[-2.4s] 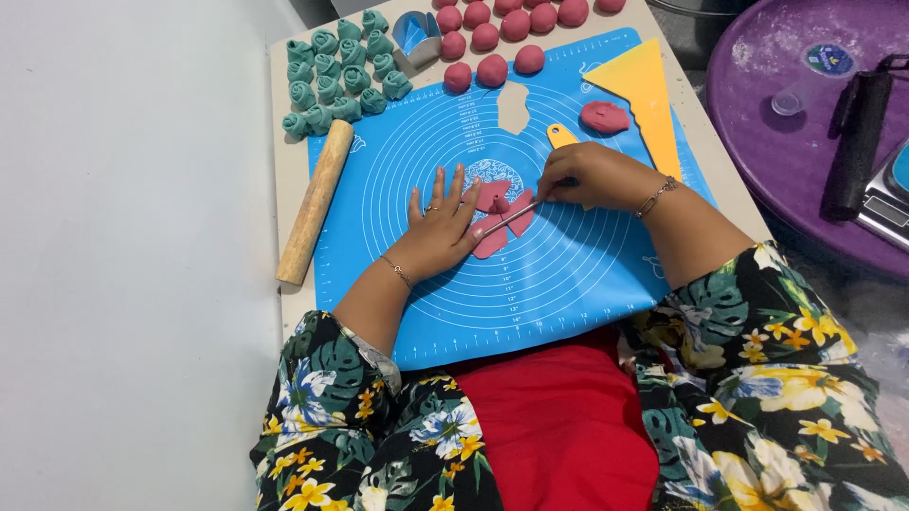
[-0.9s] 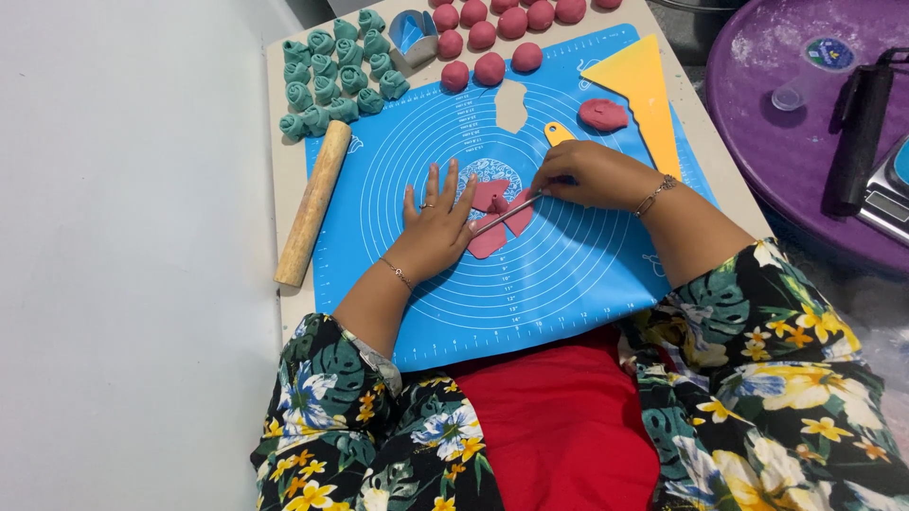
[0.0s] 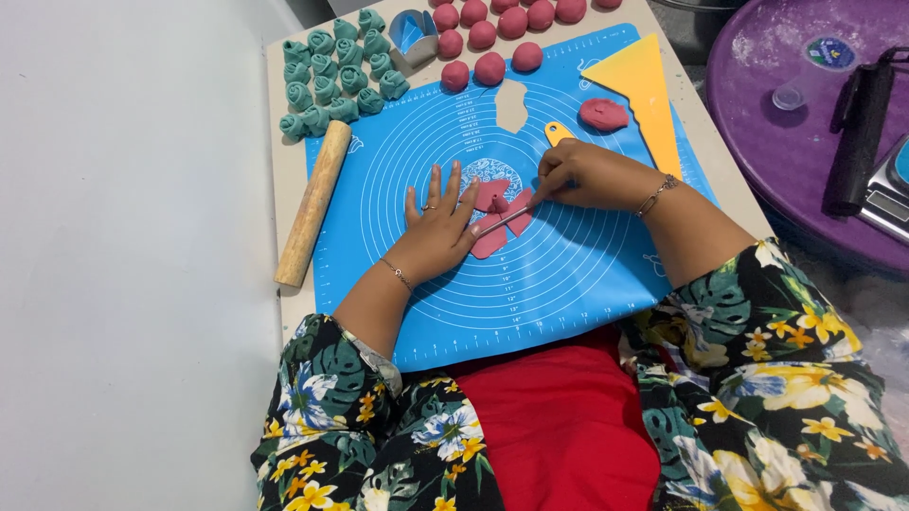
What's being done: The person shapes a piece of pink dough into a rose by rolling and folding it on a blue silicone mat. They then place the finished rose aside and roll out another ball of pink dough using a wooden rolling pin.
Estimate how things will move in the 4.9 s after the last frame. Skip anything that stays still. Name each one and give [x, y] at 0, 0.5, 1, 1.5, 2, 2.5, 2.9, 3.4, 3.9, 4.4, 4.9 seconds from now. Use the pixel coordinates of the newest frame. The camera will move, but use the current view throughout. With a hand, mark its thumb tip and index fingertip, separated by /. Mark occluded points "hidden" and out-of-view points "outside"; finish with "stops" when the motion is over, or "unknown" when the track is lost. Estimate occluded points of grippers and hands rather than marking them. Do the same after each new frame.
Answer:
right hand: [550, 199]/[531, 199] [544, 203]/[518, 203] [540, 202]/[518, 203] [546, 211]/[523, 210] [546, 212]/[528, 213] [540, 198]/[529, 195] [544, 209]/[525, 207] [546, 219]/[523, 219] [545, 223]/[524, 222] [540, 220]/[521, 220] [540, 230]/[519, 229]

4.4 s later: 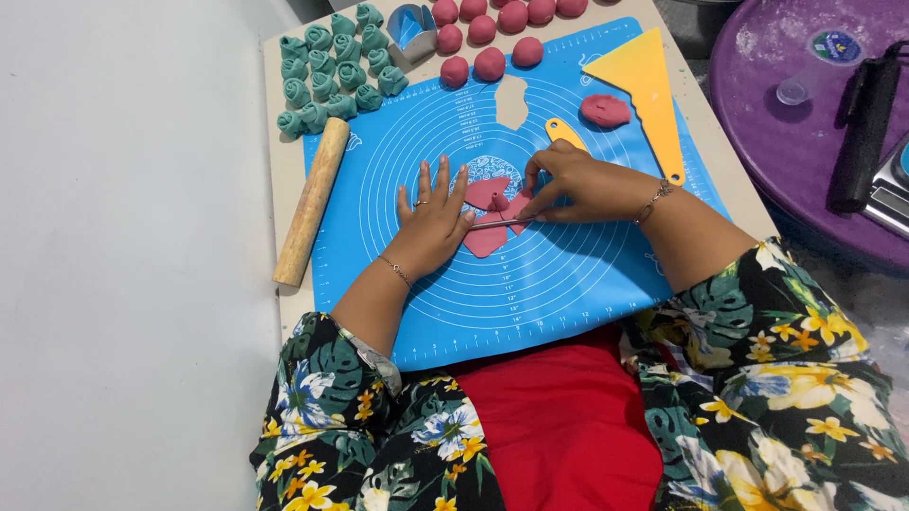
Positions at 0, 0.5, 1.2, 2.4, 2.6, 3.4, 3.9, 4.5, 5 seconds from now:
thin metal rod: [504, 223] [510, 233] [506, 211] [502, 228] [515, 202] [500, 155] [490, 149] stops
left hand: [472, 211]/[466, 168] [482, 230]/[487, 179] [483, 223]/[486, 179] [465, 210]/[465, 164] [472, 225]/[466, 170] [483, 236]/[467, 173] [482, 219]/[473, 171] [490, 231]/[490, 195] [465, 207]/[474, 184]
right hand: [540, 218]/[521, 218] [540, 228]/[519, 227] [538, 188]/[532, 183] [547, 183]/[542, 184] [555, 165]/[551, 168] [555, 173]/[548, 166] [534, 198]/[523, 190] stops

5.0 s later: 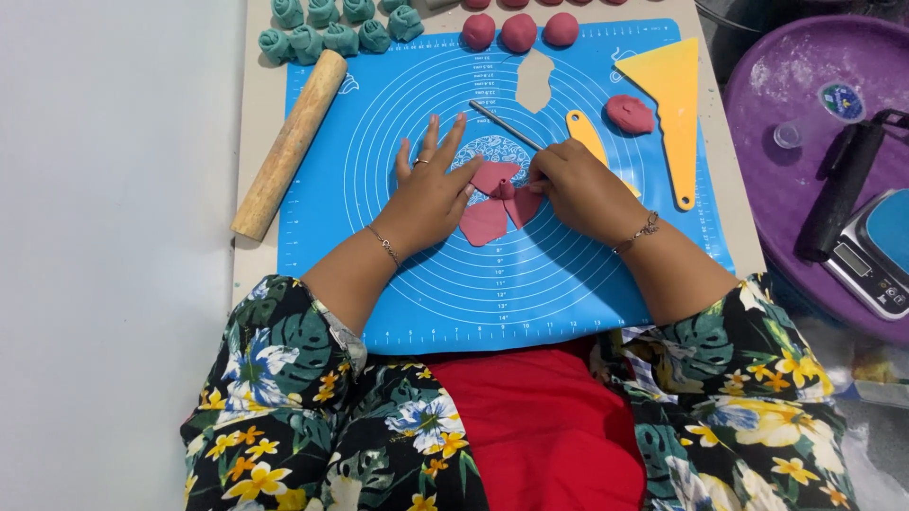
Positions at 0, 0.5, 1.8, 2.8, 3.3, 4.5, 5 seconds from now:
left hand: [469, 186]/[483, 161] [480, 209]/[498, 192] [479, 214]/[503, 191] [503, 203]/[494, 203] [496, 197]/[494, 190] [490, 192]/[498, 162] [494, 196]/[503, 166]
right hand: [538, 184]/[532, 181] [532, 176]/[520, 160] [519, 191]/[513, 170] [520, 188]/[507, 166] stops

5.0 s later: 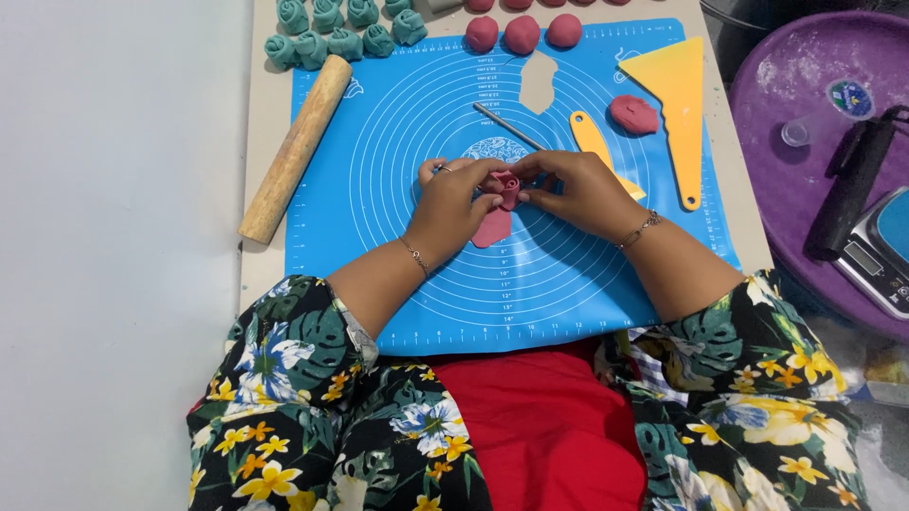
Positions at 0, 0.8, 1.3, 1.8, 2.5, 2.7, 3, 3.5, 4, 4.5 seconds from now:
left hand: [498, 197]/[507, 167] [498, 194]/[508, 163] [502, 204]/[512, 167] [495, 202]/[500, 168] [495, 213]/[509, 172] [488, 201]/[498, 163] [496, 209]/[509, 171] [505, 203]/[511, 154] [506, 206]/[511, 154] [471, 169]/[480, 146]
right hand: [523, 195]/[508, 170] [517, 198]/[510, 174] [518, 197]/[511, 175] [523, 196]/[514, 174] [524, 197]/[516, 173] [525, 196]/[518, 173] [536, 192]/[524, 173] [523, 205]/[516, 181] [520, 206]/[515, 181] [544, 169]/[530, 159]

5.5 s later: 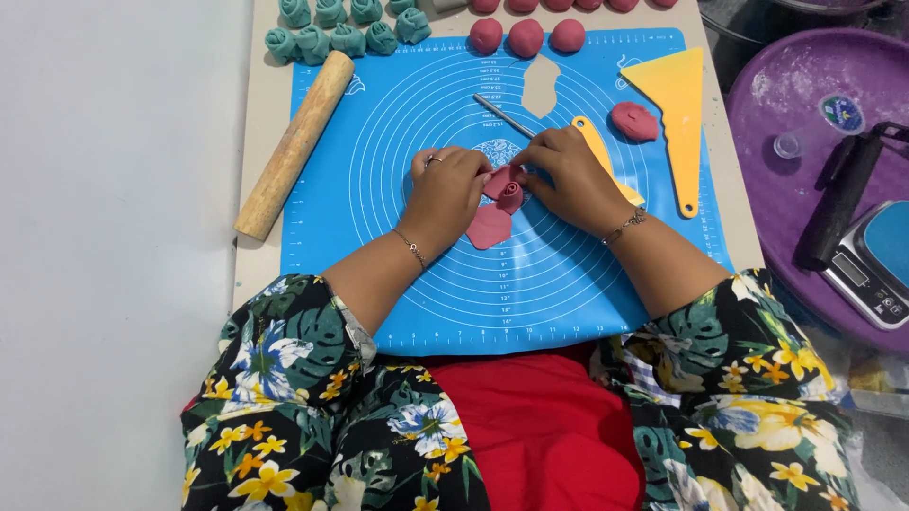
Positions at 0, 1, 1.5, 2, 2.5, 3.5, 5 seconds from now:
left hand: [485, 174]/[488, 172] [495, 180]/[498, 180] [491, 178]/[496, 165] [496, 179]/[502, 173] [493, 181]/[503, 175] [495, 198]/[500, 194] [505, 204]/[510, 178]
right hand: [523, 178]/[513, 162] [512, 204]/[494, 167] [514, 206]/[508, 178] [516, 206]/[507, 175] [517, 203]/[509, 175] [522, 198]/[516, 180] [523, 209]/[523, 187]

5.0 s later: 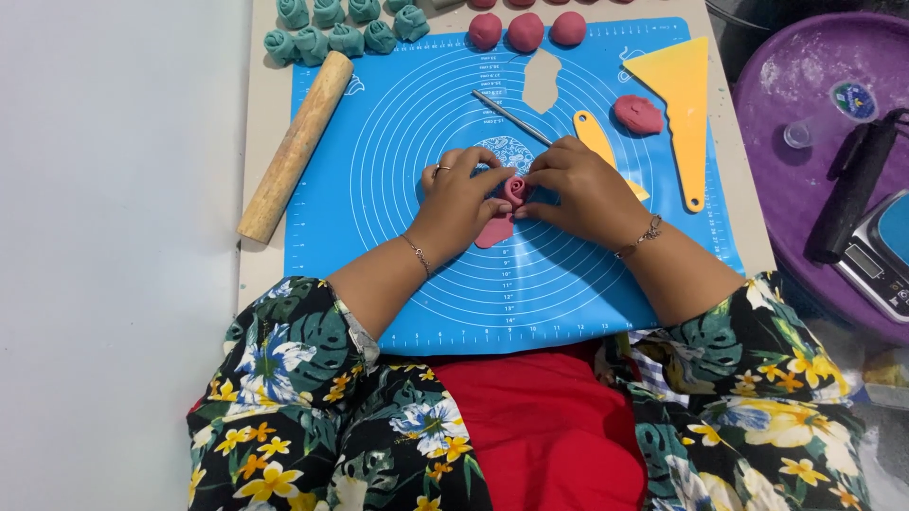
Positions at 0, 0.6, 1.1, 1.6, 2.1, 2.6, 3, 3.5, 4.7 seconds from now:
left hand: [507, 202]/[512, 176] [513, 208]/[514, 174] [512, 208]/[509, 182] [509, 208]/[506, 184] [510, 208]/[504, 185] [509, 205]/[503, 184] [502, 202]/[502, 183] [491, 198]/[493, 190] [498, 193]/[503, 181]
right hand: [525, 207]/[524, 184] [527, 200]/[526, 188] [530, 193]/[528, 188] [520, 194]/[525, 191] [521, 197]/[523, 191] [523, 197]/[527, 192] [532, 193]/[532, 184] [522, 204]/[499, 183] [523, 212]/[510, 177]

